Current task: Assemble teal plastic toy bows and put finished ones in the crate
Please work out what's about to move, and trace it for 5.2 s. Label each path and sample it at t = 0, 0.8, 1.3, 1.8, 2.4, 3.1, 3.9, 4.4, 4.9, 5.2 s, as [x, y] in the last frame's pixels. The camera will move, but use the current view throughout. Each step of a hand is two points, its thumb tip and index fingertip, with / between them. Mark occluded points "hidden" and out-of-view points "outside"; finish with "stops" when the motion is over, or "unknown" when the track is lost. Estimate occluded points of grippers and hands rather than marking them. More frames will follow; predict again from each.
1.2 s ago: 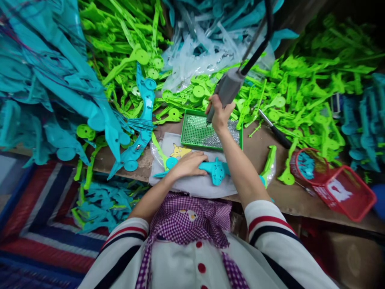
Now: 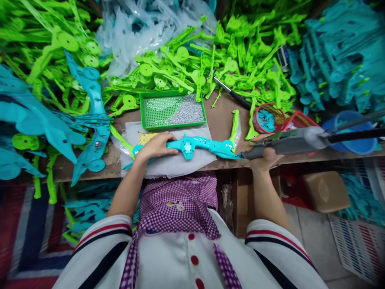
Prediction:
gray electric screwdriver: [288, 144] [272, 141] [191, 94] [185, 87] [103, 17] stops
teal toy bow with green limbs: [189, 147] [188, 147] [185, 149] [181, 149] [189, 154] [184, 150] [184, 147] [187, 146] [186, 147] [189, 146]
left hand: [178, 152]/[176, 143] [179, 153]/[178, 144] [136, 165]/[133, 158] [135, 165]/[139, 168] [109, 151]/[125, 147] [124, 151]/[129, 144] [111, 146]/[119, 147] stops
right hand: [267, 148]/[255, 139] [261, 141]/[249, 133] [183, 103]/[180, 111] [173, 102]/[169, 114] [156, 163]/[155, 168] [152, 158]/[151, 159] [164, 172]/[164, 170] [247, 119]/[248, 115] [255, 111]/[255, 115] [268, 113]/[266, 117]

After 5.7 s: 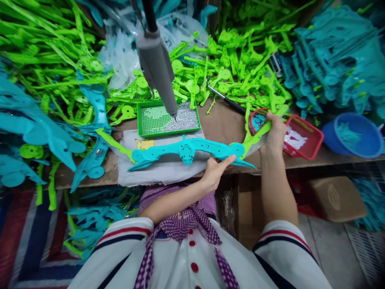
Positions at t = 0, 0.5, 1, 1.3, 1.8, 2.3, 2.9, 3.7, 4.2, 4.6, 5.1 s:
teal toy bow with green limbs: [186, 149] [186, 150] [180, 153] [181, 154] [179, 154] [184, 151] [183, 150] [182, 152] [183, 151] [181, 152] [180, 157]
left hand: [238, 155]/[231, 155] [235, 159]/[228, 154] [171, 163]/[169, 150] [172, 163]/[171, 155] [168, 164]/[170, 159] [172, 162]/[171, 161] [173, 162]/[172, 159] [172, 163]/[173, 160] [172, 163]/[173, 160] [172, 163]/[173, 160] [167, 172]/[170, 164]
right hand: [268, 115]/[268, 118] [280, 122]/[267, 125] [275, 131]/[260, 130] [223, 157]/[228, 149] [251, 137]/[250, 133] [282, 133]/[283, 131] [294, 132]/[300, 133] [207, 139]/[209, 144] [204, 140]/[205, 143] [214, 131]/[212, 132] [221, 142]/[218, 141]

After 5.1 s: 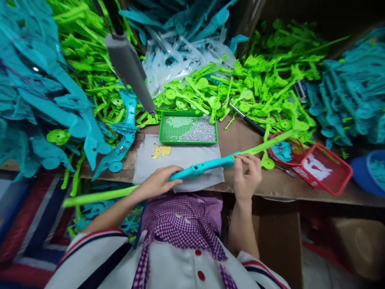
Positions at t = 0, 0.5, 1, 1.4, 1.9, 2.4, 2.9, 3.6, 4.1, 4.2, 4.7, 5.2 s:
teal toy bow with green limbs: [196, 169] [181, 171] [177, 173] [175, 174] [169, 181] [172, 182] [177, 179] [179, 179] [179, 175] [175, 174] [170, 176] [173, 178]
small hammer with black handle: [245, 118] [245, 118] [245, 118] [245, 118] [245, 118] [245, 120] [246, 116] [269, 102] [260, 108] [241, 159] [247, 183] [257, 180]
left hand: [181, 181]/[183, 173] [163, 183]/[178, 175] [158, 183]/[172, 171] [156, 182]/[170, 176] [148, 189]/[163, 190] [156, 190]/[170, 187] [160, 189]/[175, 183] [161, 190]/[180, 181] [162, 185]/[178, 178] [161, 185]/[176, 178] [154, 185]/[171, 179] [156, 189]/[172, 182]
right hand: [239, 161]/[236, 160] [256, 123]/[254, 122] [262, 139]/[257, 140] [256, 142]/[257, 147] [230, 155]/[226, 160] [242, 125]/[239, 125] [240, 112]/[240, 111] [255, 97]/[259, 97] [261, 110]/[249, 120] [242, 160]/[241, 160] [246, 185]/[239, 181] [251, 184]/[250, 174]

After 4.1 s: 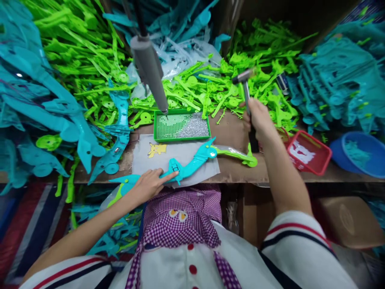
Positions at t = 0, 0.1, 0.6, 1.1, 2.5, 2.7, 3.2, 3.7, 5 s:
teal toy bow with green limbs: [176, 170] [172, 170] [167, 172] [170, 173] [173, 170] [173, 172] [164, 173] [169, 173] [210, 149]
small hammer with black handle: [247, 100] [234, 149] [241, 172] [249, 168] [244, 170] [258, 175] [258, 182] [272, 182] [200, 177]
left hand: [160, 182]/[175, 173] [159, 181]/[173, 173] [152, 183]/[168, 175] [154, 185]/[170, 178] [158, 183]/[174, 174] [158, 185]/[172, 175] [147, 183]/[163, 175] [156, 184]/[170, 174] [154, 203]/[156, 201]
right hand: [247, 101]/[238, 111] [234, 148]/[233, 149] [240, 172]/[233, 170] [244, 170]/[242, 163] [243, 173]/[245, 183] [255, 177]/[249, 183] [258, 183]/[254, 190] [269, 182]/[261, 188] [200, 181]/[203, 187]

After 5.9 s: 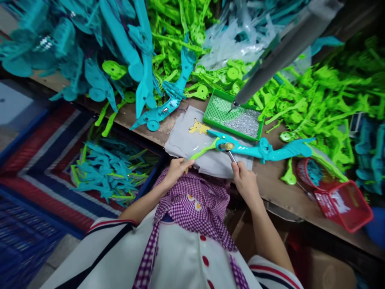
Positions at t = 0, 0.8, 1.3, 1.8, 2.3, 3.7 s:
teal toy bow with green limbs: [265, 150] [264, 149] [270, 150] [266, 149] [272, 139] [261, 134]
small hammer with black handle: [235, 163] [219, 167] [278, 118] [275, 101] [271, 93] [271, 93]
left hand: [194, 160]/[190, 168] [189, 160]/[186, 170] [190, 162]/[186, 169] [187, 161]/[176, 170] [192, 128]/[172, 140] [182, 115]/[188, 119]
right hand: [232, 164]/[232, 171] [214, 167]/[216, 173] [272, 131]/[263, 121] [287, 78]/[270, 87] [251, 131]/[250, 123] [296, 171]/[329, 165]

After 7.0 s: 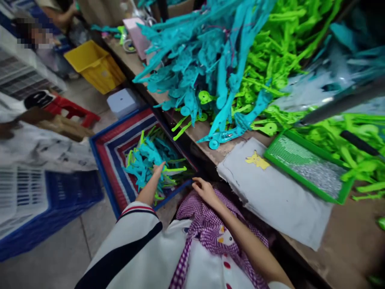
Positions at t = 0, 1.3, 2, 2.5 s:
teal bow body shell: [227, 80] [233, 63] [239, 81] hidden
right hand: [193, 185]/[190, 181] [256, 204]/[245, 200] [267, 138]/[263, 133] unknown

